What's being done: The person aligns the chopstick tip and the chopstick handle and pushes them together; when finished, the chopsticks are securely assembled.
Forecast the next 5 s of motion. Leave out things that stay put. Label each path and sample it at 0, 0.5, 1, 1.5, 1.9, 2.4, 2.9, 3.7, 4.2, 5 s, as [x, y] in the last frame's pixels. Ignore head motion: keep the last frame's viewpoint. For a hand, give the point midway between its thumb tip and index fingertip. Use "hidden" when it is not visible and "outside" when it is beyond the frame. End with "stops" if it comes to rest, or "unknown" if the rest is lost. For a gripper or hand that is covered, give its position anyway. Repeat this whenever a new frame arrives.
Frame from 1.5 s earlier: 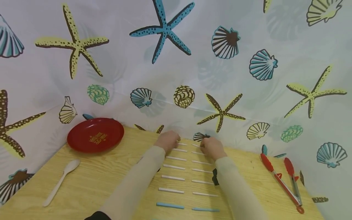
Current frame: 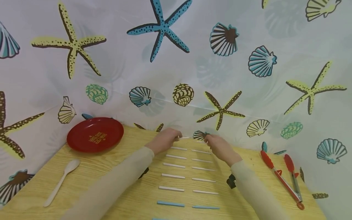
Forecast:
white chopstick handle: [180, 138] [178, 152] [180, 161] [179, 162] [179, 162] [178, 165] [178, 164] [177, 164] [154, 156] [124, 166]
white chopstick tip: [206, 140] [208, 154] [199, 162] [197, 163] [196, 163] [194, 165] [193, 164] [188, 157] [163, 144] [135, 142]
left hand: [171, 136] [170, 148] [170, 157] [170, 157] [170, 157] [171, 160] [170, 159] [166, 161] [144, 153] [125, 150]
right hand: [195, 140] [197, 150] [189, 159] [187, 160] [187, 161] [185, 162] [183, 160] [179, 153] [184, 146] [186, 146]

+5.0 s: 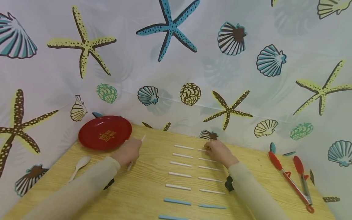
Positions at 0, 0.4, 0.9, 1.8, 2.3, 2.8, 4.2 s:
left hand: [133, 148] [132, 146] [132, 146] [148, 141] [169, 138] [176, 143] [174, 141]
right hand: [192, 146] [192, 147] [193, 147] [194, 147] [196, 147] [196, 147] [201, 147]

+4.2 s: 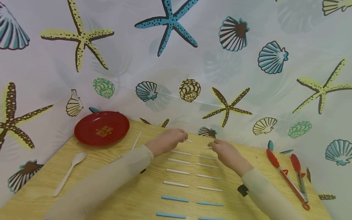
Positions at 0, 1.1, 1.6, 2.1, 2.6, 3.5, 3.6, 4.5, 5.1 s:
white chopstick handle: [184, 140] [186, 147] [187, 150] [187, 151] [188, 152] [186, 155] [187, 155] [155, 154] [145, 154]
white chopstick tip: [210, 148] [202, 149] [201, 151] [202, 152] [201, 154] [196, 154] [195, 154] [167, 132] [155, 134]
left hand: [173, 138] [178, 144] [178, 146] [178, 147] [177, 147] [176, 151] [177, 151] [153, 139] [143, 140]
right hand: [199, 144] [196, 146] [194, 148] [193, 150] [192, 151] [189, 150] [187, 150] [186, 145] [191, 148]

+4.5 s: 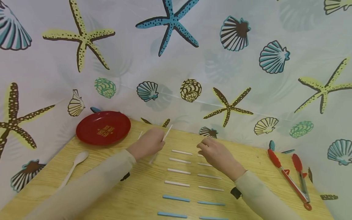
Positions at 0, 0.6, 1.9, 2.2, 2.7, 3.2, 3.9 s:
white chopstick handle: [156, 153] [146, 153] [136, 158] [136, 158] [138, 154] stops
white chopstick tip: [168, 132] [156, 134] [148, 133] [148, 134] [146, 136] [145, 139] [145, 139]
left hand: [154, 139] [144, 140] [139, 138] [139, 138] [142, 137] [169, 143] [173, 150]
right hand: [187, 145] [192, 149] [192, 152] stops

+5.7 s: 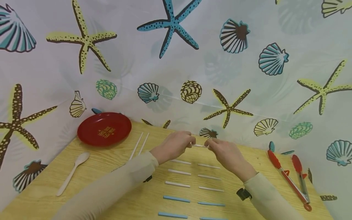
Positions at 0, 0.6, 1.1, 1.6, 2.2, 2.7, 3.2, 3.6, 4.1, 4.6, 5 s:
white chopstick handle: [190, 145] [190, 146] [191, 146] [191, 146] [189, 145] [187, 151] [185, 150] [158, 157] [149, 158] [145, 159] [144, 161]
white chopstick tip: [205, 146] [205, 147] [203, 147] [203, 148] [202, 147] [199, 152] [193, 148] [170, 137] [160, 135] hidden hidden
left hand: [181, 142] [181, 143] [180, 143] [179, 143] [178, 143] [176, 148] [176, 149] [157, 143] [149, 141] [147, 141] [146, 141]
right hand: [195, 144] [194, 145] [194, 145] [195, 146] [193, 147] [191, 149] [183, 147] [188, 156] [193, 159] stops

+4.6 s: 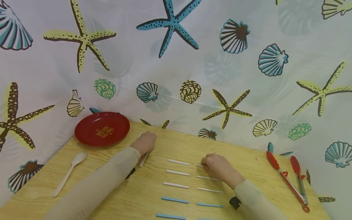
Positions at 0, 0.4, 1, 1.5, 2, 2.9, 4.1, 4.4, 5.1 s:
white chopstick handle: [179, 162] [179, 162] [179, 162] [179, 162] [181, 163] [182, 157] [186, 153] stops
white chopstick tip: [203, 166] [203, 166] [203, 166] [203, 166] [202, 167] [203, 160] [201, 155] stops
left hand: [146, 141] [145, 142] [145, 140] [166, 150] [171, 158] [172, 151] [177, 149] stops
right hand: [191, 161] [192, 161] [192, 161] [192, 161] [193, 161] [192, 157] [191, 152] stops

